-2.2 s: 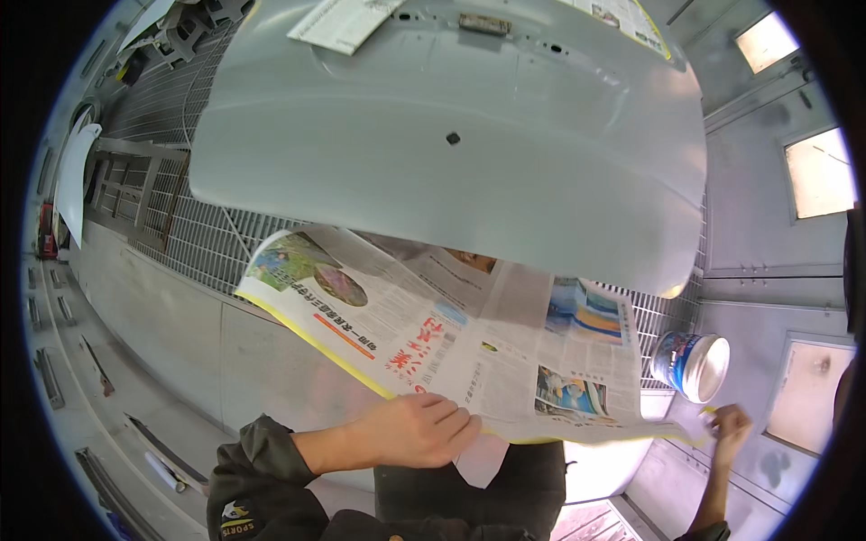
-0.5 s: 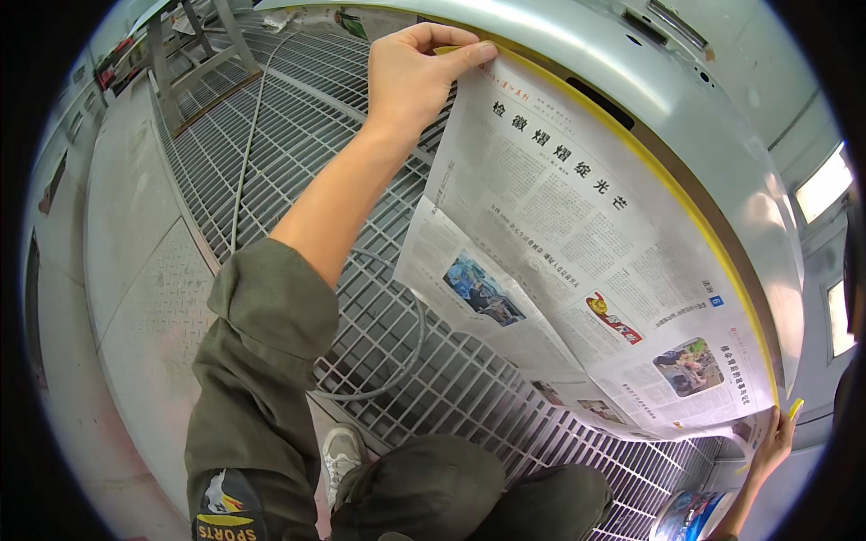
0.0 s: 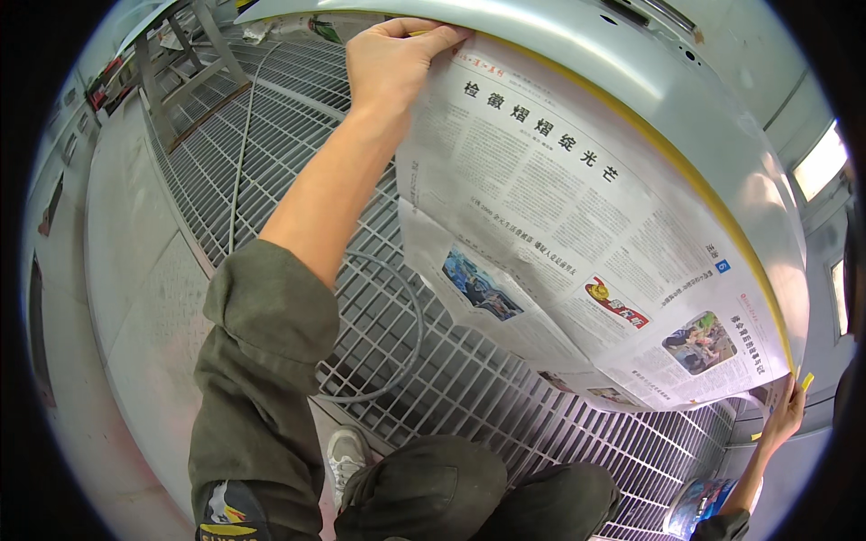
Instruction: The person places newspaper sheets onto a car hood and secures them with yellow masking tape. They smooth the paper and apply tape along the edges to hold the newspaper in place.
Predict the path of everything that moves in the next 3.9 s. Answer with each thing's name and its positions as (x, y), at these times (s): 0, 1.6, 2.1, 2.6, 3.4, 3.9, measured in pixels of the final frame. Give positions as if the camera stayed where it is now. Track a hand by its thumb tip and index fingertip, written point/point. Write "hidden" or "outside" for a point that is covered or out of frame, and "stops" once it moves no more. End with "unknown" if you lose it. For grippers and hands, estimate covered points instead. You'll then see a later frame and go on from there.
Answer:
newspaper sheet: (575, 243) (645, 303) (666, 308) (696, 335) (722, 381) (723, 381)
yellow masking tape roll: (805, 384) (795, 389) (801, 407) (796, 411) (783, 394) (779, 367)
left hand: (464, 34)/(452, 36) (587, 105)/(587, 100) (558, 77)/(570, 77) (746, 267)/(744, 250) (796, 365)/(806, 370) (799, 368)/(808, 373)
right hand: (791, 382)/(790, 382) (776, 398)/(789, 385) (787, 383)/(792, 385) (788, 380)/(787, 387) (790, 386)/(789, 378) (799, 360)/(798, 354)

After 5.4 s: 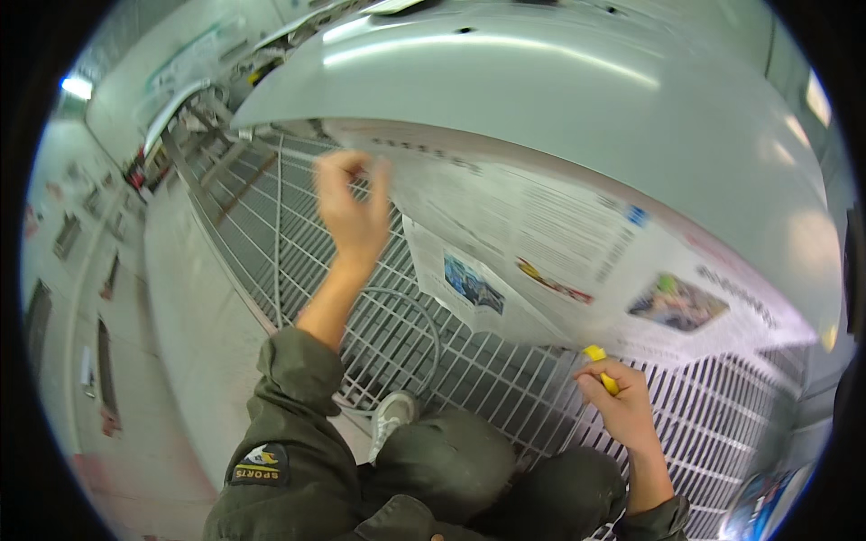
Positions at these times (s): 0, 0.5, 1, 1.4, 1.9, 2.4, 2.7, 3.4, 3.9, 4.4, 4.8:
newspaper sheet: (562, 264) (514, 180) (420, 171) (460, 194) (513, 168) (535, 141) (512, 170) (540, 191) (555, 186) (598, 238) (598, 238)
yellow masking tape roll: (604, 379) (523, 221) (519, 223) (276, 142) (295, 139) (295, 59) (271, 86) (274, 85) (295, 84) (613, 293) (722, 422)
left hand: (396, 168)/(384, 159) (491, 196)/(488, 182) (416, 191)/(424, 187) (408, 118)/(417, 102) (429, 95)/(434, 83) (431, 76)/(449, 68) (366, 119)/(411, 101) (357, 105)/(392, 99) (343, 98)/(381, 101) (370, 133)/(390, 123) (577, 285)/(586, 274)
right hand: (580, 382)/(577, 377) (515, 212)/(527, 181) (505, 229)/(531, 212) (263, 205)/(261, 201) (309, 189)/(291, 175) (311, 74)/(296, 69) (303, 108)/(282, 107) (305, 102)/(284, 100) (322, 108)/(304, 112) (603, 314)/(605, 345) (712, 422)/(718, 414)

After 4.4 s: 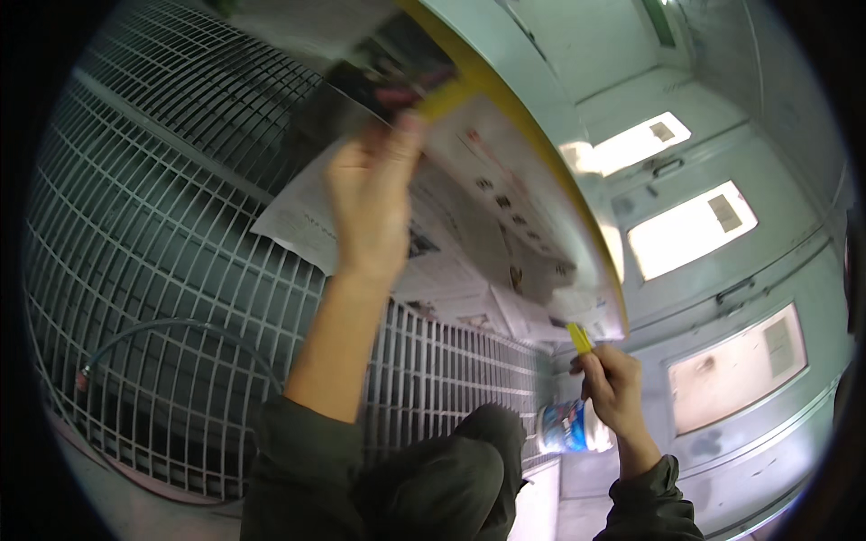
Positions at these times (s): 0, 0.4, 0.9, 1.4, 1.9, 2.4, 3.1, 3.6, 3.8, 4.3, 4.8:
newspaper sheet: (453, 243) (453, 243) (475, 295) (518, 299) (500, 332) (512, 361) (512, 361) (512, 361) (517, 352) (541, 266) (558, 263)
yellow masking tape roll: (582, 346) (536, 383) (539, 337) (562, 289) (538, 345) (586, 354) (564, 246) (500, 226) (486, 226) (532, 201) (580, 187)
left hand: (401, 122)/(410, 113) (475, 318)/(476, 307) (501, 298)/(484, 282) (506, 316)/(507, 299) (502, 397)/(490, 391) (558, 447)/(540, 459) (546, 382)/(537, 403) (461, 361)/(473, 396) (469, 348)/(465, 359) (543, 227)/(540, 225) (589, 221)/(586, 216)
right hand: (583, 359)/(579, 373) (532, 385)/(528, 378) (521, 337)/(530, 314) (554, 283)/(555, 280) (529, 346)/(526, 336) (579, 350)/(574, 354) (565, 260)/(562, 262) (501, 246)/(497, 243) (484, 243)/(481, 241) (516, 219)/(520, 204) (570, 189)/(572, 182)

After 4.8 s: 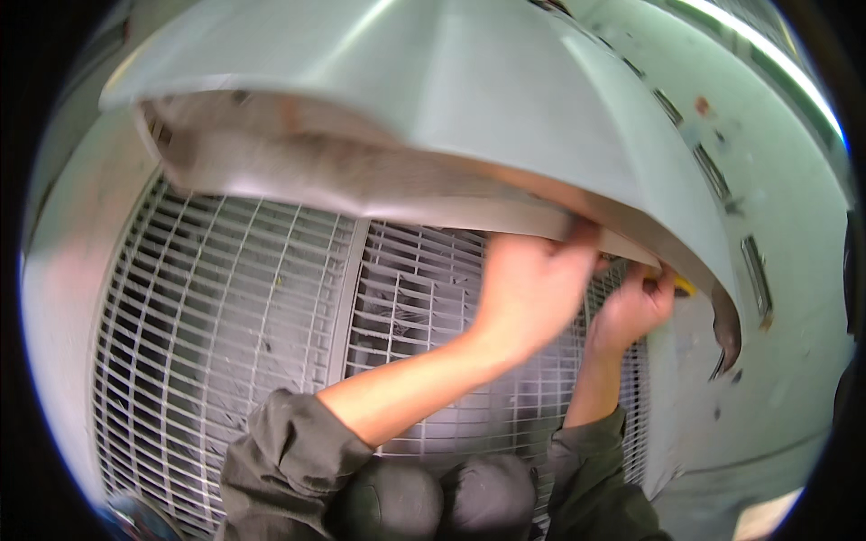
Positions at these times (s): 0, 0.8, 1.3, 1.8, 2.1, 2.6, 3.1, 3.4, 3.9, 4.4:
newspaper sheet: (392, 183) (445, 196) (587, 233) (585, 211) (467, 168) (578, 197) (734, 294) (675, 246) (634, 227) (644, 221)
yellow masking tape roll: (677, 285) (656, 279) (664, 286) (666, 287) (667, 287) (661, 290) (635, 330) (660, 320) (681, 307) (683, 307)
left hand: (589, 216)/(596, 216) (307, 163)/(348, 193) (237, 132)/(259, 134) (201, 115)/(224, 110) (305, 163)/(336, 167) (639, 233)/(633, 210) (621, 366)/(633, 259) (607, 261)/(608, 244) (667, 231)/(641, 207) (678, 224)/(664, 202)
right hand: (637, 249)/(649, 240) (613, 256)/(626, 241) (605, 257)/(627, 251) (625, 247)/(630, 247) (638, 236)/(639, 239) (632, 244)/(648, 248) (620, 367)/(669, 301) (639, 320)/(662, 293) (669, 270)/(680, 267) (674, 261)/(683, 262)

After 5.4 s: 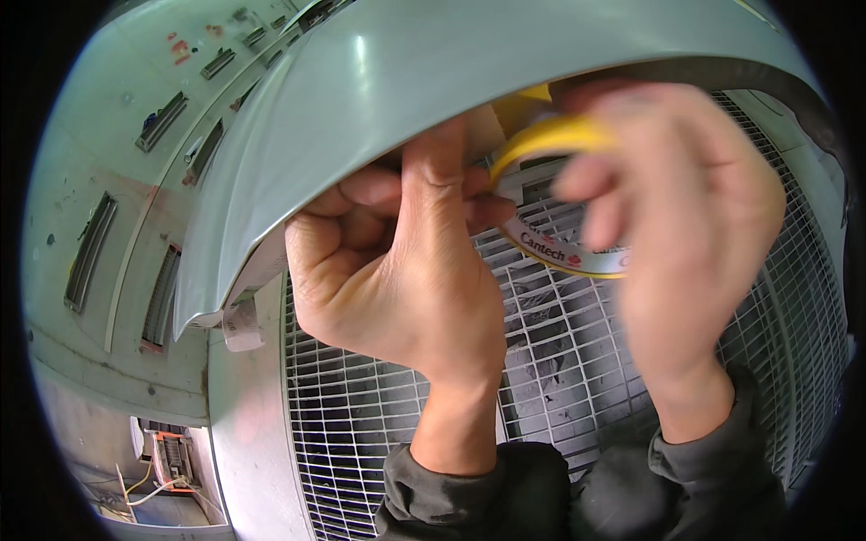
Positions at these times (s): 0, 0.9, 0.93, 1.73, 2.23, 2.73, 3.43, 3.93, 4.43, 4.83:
newspaper sheet: (476, 135) (469, 140) (454, 142) (340, 248) (285, 268) (280, 244) (277, 235) (269, 234) (277, 237) (271, 220)
yellow masking tape roll: (568, 196) (572, 314) (565, 313) (451, 270) (331, 313) (275, 316) (299, 372) (235, 359) (209, 362) (200, 355)
left hand: (415, 108)/(415, 173) (330, 184)/(345, 210) (312, 203)/(331, 224) (292, 303)/(248, 309) (218, 336)/(208, 330) (206, 323)/(195, 311) (190, 302)/(197, 304) (212, 339)/(206, 322) (192, 309)/(202, 299) (184, 295)/(192, 281)
right hand: (610, 107)/(576, 103) (620, 248)/(588, 246) (614, 250)/(581, 241) (444, 294)/(431, 271) (326, 324)/(309, 307) (271, 311)/(248, 272) (304, 400)/(286, 326) (249, 383)/(226, 349) (203, 391)/(190, 373) (195, 402)/(177, 390)

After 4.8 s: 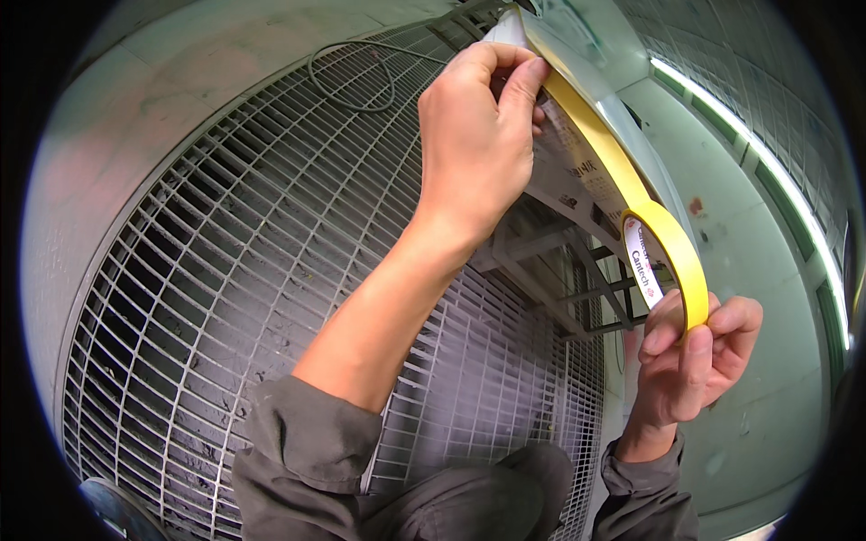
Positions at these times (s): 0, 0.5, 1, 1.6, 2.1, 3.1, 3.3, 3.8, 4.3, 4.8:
newspaper sheet: (568, 162) (576, 180) (577, 188) (581, 197) (550, 162) (649, 277) stops
yellow masking tape roll: (664, 268) (697, 364) (692, 361) (673, 343) (664, 350) (671, 344) (673, 340) (678, 350) (681, 358) (684, 355)
left hand: (542, 61)/(536, 65) (534, 64)/(525, 66) (585, 123)/(531, 84) (620, 177)/(536, 77) (633, 208)/(563, 90) (662, 245)/(707, 208) (650, 252)/(679, 241) (662, 268)/(687, 274) (669, 267)/(691, 270) (680, 279)/(700, 280)
right hand: (691, 330)/(714, 317) (704, 360)/(709, 344) (699, 353)/(689, 361) (681, 327)/(669, 342) (672, 337)/(664, 342) (691, 314)/(679, 325) (689, 313)/(678, 324) (678, 332)/(678, 322) (676, 342)/(674, 344) (687, 335)/(681, 332)

